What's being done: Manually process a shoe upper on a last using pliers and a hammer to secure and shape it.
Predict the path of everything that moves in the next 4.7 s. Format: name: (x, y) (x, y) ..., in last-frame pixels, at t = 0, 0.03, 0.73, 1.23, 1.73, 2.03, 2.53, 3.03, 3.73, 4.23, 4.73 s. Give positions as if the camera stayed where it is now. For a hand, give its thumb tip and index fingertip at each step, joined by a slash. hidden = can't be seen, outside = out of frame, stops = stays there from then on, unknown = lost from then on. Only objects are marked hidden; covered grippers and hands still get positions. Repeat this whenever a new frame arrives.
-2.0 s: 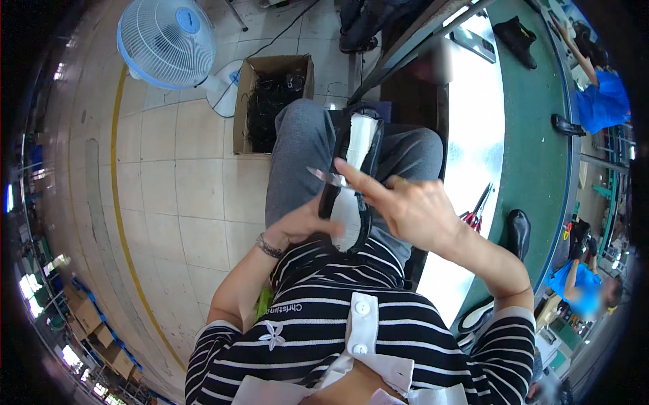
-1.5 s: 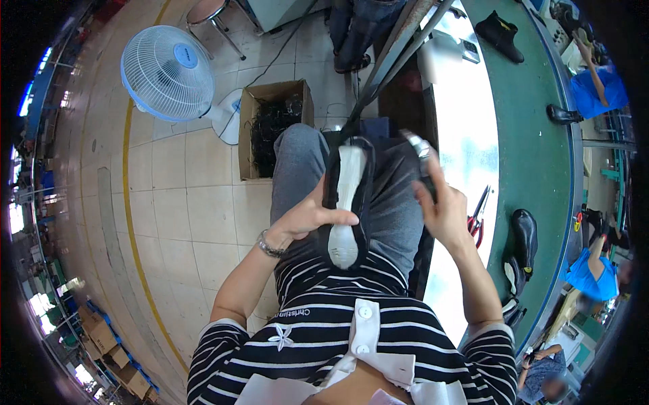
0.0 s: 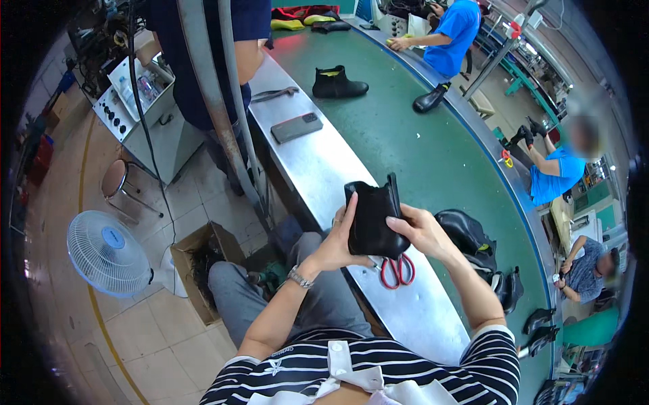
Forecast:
black ankle boot on a last with white insole: (375, 220) (375, 220) (378, 206) (354, 209) (285, 299) (274, 320) (277, 320) (278, 327) (282, 326) stops
green-handled lasting pliers: (371, 263) (371, 263) (371, 263) (371, 263) (371, 263) (371, 263) (339, 267) (314, 337) (316, 330) (317, 338) (317, 337)
left hand: (369, 259)/(346, 191) (372, 260)/(347, 190) (401, 215)/(378, 195) (363, 202)/(361, 185) (276, 293)/(274, 260) (273, 298)/(273, 283) (275, 298)/(276, 288) (282, 312)/(281, 300) (290, 307)/(285, 297) (289, 319)/(286, 308) (288, 309)/(284, 300)
right hand: (387, 222)/(385, 215) (391, 221)/(388, 214) (406, 216)/(421, 220) (371, 234)/(381, 203) (313, 336)/(302, 292) (316, 342)/(293, 313) (347, 265)/(341, 258) (311, 336)/(342, 351) (315, 342)/(346, 338) (311, 343)/(350, 348) (307, 336)/(346, 351)

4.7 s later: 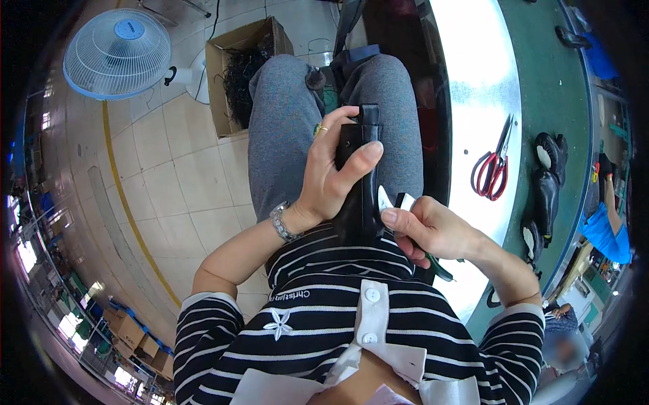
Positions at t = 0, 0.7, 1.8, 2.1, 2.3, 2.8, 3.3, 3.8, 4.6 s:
black ankle boot on a last with white insole: (358, 184) (350, 152) (460, 104) (543, 108) (550, 105) stops
black ankle boot on a last with white insole: outside outside outside outside outside outside outside hidden (289, 123)
green-handled lasting pliers: (408, 225) (470, 111) (468, 127) stops
left hand: (375, 151)/(363, 134) (341, 128)/(346, 109) (506, 125)/(467, 59) unknown
right hand: (383, 211)/(418, 258) (471, 122)/(474, 106) (471, 184)/(478, 141) (557, 134)/(565, 131) (545, 106)/(559, 106) outside outside unknown

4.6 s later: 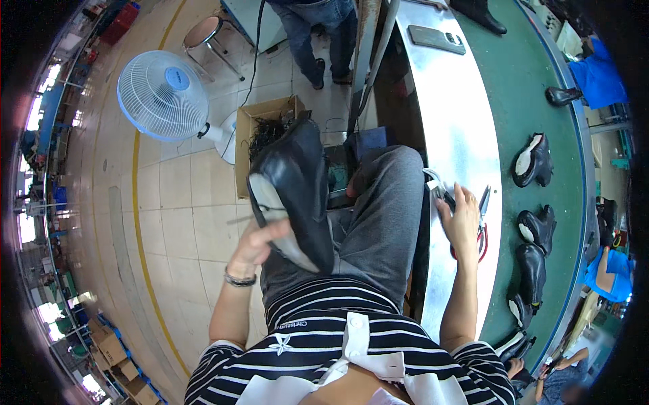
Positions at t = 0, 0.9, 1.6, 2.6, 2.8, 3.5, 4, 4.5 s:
black ankle boot on a last with white insole: (294, 192) (330, 208) (332, 205) (337, 203) (337, 206) (325, 209) (335, 211) (339, 210)
green-handled lasting pliers: (443, 194) (342, 172) (343, 168) (325, 137) (320, 142) (454, 173) stops
red-handled scissors: (481, 225) (481, 225) (481, 225) (481, 225) (481, 225) (479, 225) (443, 237) (360, 245)
thin black band: (266, 209) (326, 173) (322, 170) (320, 168) (319, 170) (314, 175) (320, 175) (319, 172)
left hand: (283, 228)/(288, 207) (316, 148)/(313, 126) (310, 145)/(308, 125) (303, 158)/(305, 149) (302, 155)/(302, 142) (295, 160)/(308, 144) (312, 184)/(308, 158) (312, 179)/(307, 173)
right hand: (444, 201)/(457, 184) (353, 187)/(347, 150) (351, 186)/(350, 143) (359, 161)/(326, 117) (348, 162)/(317, 122) (472, 221)/(486, 210) (435, 260)/(430, 241) (354, 252)/(353, 280)

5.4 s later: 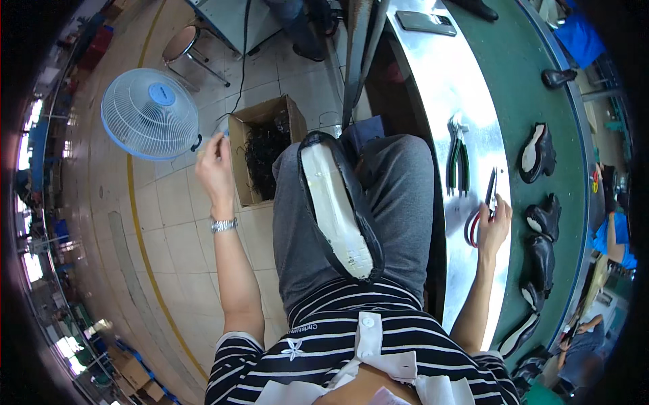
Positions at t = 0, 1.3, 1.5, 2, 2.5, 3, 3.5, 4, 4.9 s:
black ankle boot on a last with white insole: (338, 208) (384, 127) (375, 140) (379, 139) (379, 142) (377, 141) (379, 135) stops
green-handled lasting pliers: (457, 154) (438, 145) (433, 150) (425, 126) (433, 122) (425, 108) (405, 112) (386, 130) (357, 122)
left hand: (225, 143)/(216, 137) (397, 150)/(388, 119) (391, 166)/(387, 117) (391, 161)/(393, 123) (397, 160)/(392, 122) (395, 155)/(391, 125) (390, 151)/(389, 128) (363, 155)/(365, 121) (352, 165)/(311, 97)
right hand: (485, 205)/(498, 194) (428, 145)/(413, 116) (427, 168)/(421, 131) (430, 142)/(425, 102) (434, 134)/(436, 100) (426, 134)/(432, 88) (420, 140)/(415, 86) (408, 152)/(398, 98) (373, 151)/(364, 98)

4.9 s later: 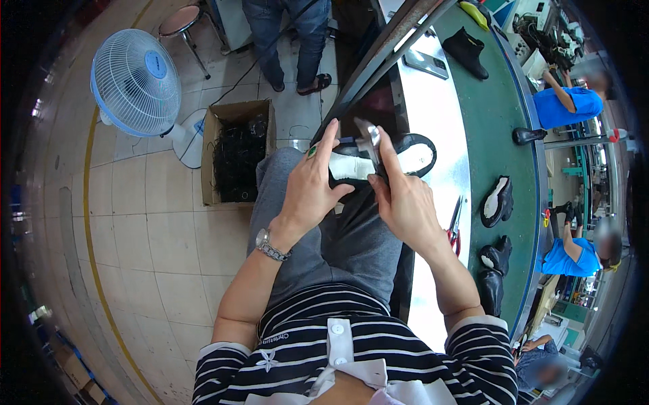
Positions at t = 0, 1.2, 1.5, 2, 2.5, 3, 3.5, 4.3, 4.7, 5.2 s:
black ankle boot on a last with white insole: (370, 162) (317, 208) (323, 210) (327, 218) (326, 222) (327, 220) (325, 221) (330, 221) (332, 223) (331, 214)
green-handled lasting pliers: (376, 155) (326, 216) (337, 230) (335, 203) (335, 189) (337, 208) (348, 248) (313, 246) (320, 252) (295, 298)
left hand: (352, 190)/(336, 120) (297, 219)/(294, 215) (300, 217)/(304, 192) (320, 207)/(315, 181) (324, 212)/(312, 184) (331, 229)/(316, 181) (294, 225)/(315, 203) (323, 243)/(308, 201) (334, 273)/(317, 211) (326, 272)/(316, 218)
right hand: (377, 181)/(382, 133) (349, 239)/(323, 198) (359, 255)/(324, 213) (368, 224)/(318, 180) (358, 203)/(326, 166) (360, 226)/(329, 191) (379, 253)/(337, 226) (343, 258)/(303, 229) (352, 261)/(311, 233) (338, 295)/(283, 303)

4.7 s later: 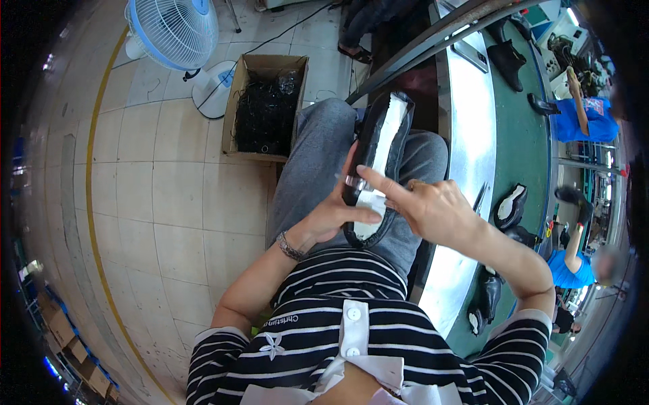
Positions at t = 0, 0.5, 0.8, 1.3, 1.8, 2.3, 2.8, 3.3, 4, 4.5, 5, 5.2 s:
black ankle boot on a last with white insole: (377, 170) (387, 156) (391, 154) (394, 160) (430, 161) (437, 154) (425, 182) (458, 171) hidden (571, 178) (615, 202) (615, 202)
green-handled lasting pliers: (373, 190) (352, 230) (359, 223) (367, 247) (394, 134) (453, 188) (453, 198) (467, 189) stops
left hand: (375, 219)/(359, 158) (366, 219)/(361, 162) (374, 229)/(372, 171) (365, 235)/(366, 182) (360, 183)/(348, 144) (378, 211)/(371, 135) (365, 231)/(364, 157) (363, 222)/(369, 154) (435, 178)/(429, 132) (435, 177)/(431, 145) (583, 287)/(584, 282) (579, 355)/(575, 348)
right hand: (400, 207)/(368, 168) (386, 238)/(342, 233) (388, 234)/(352, 209) (387, 253)/(357, 239) (396, 153)/(384, 107) (456, 189)/(453, 177) (459, 197)/(457, 187) (424, 205)/(433, 180) (485, 194)/(481, 189) (497, 176)/(500, 175) (459, 173)/(464, 166) (450, 195)/(459, 190)

